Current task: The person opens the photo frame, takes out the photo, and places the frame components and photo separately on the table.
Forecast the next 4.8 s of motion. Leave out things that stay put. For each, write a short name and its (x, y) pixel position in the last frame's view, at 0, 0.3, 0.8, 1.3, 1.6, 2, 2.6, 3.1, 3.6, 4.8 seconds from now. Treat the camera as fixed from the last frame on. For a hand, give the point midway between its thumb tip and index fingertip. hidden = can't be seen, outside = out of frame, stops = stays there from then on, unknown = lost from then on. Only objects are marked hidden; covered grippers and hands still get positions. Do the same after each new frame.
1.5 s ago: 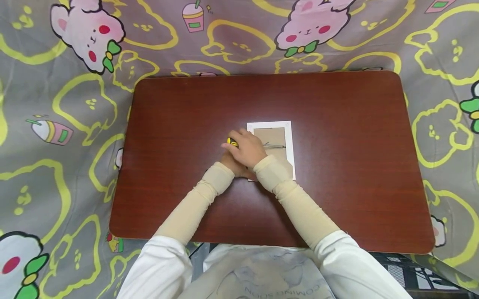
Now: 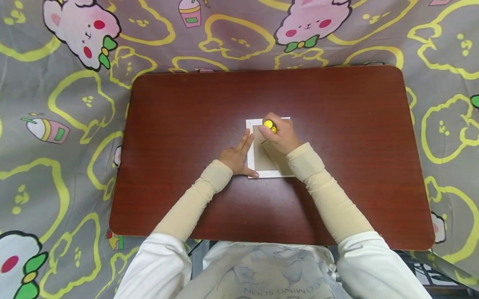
black and yellow screwdriver: (272, 129) (285, 124) (293, 125) (256, 146) (262, 136) (282, 128) (302, 124) (323, 103) (344, 129) (351, 147)
left hand: (256, 155) (255, 155) (255, 155) (255, 156) (255, 156) (256, 155) (256, 155) (257, 156) (256, 156) (262, 144)
right hand: (262, 126) (274, 121) (284, 120) (235, 148) (249, 138) (270, 126) (292, 121) (320, 99) (343, 124) (281, 151)

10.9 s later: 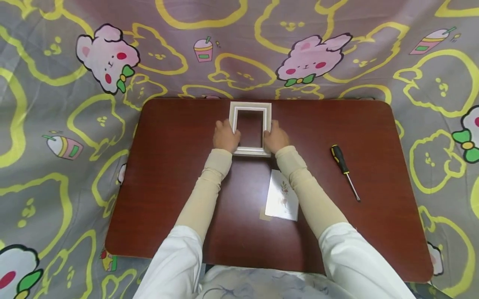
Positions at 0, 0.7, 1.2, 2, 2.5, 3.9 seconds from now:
white photo frame: (250, 129) (241, 122) stops
left hand: (232, 126) (225, 118) (225, 120) (212, 145) (257, 196) (273, 201)
right hand: (269, 125) (260, 122) (258, 123) (285, 137) (309, 183) (299, 199)

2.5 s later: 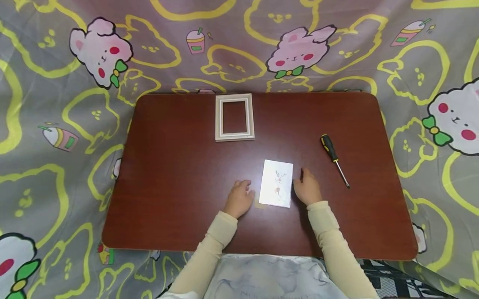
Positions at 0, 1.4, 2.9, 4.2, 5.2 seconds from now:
clear pane: (276, 184) (276, 180) (283, 121) (284, 114) (284, 115)
left hand: (251, 186) (266, 190) (272, 132) (274, 124) (261, 167)
right hand: (300, 172) (290, 187) (294, 133) (291, 127) (297, 172)

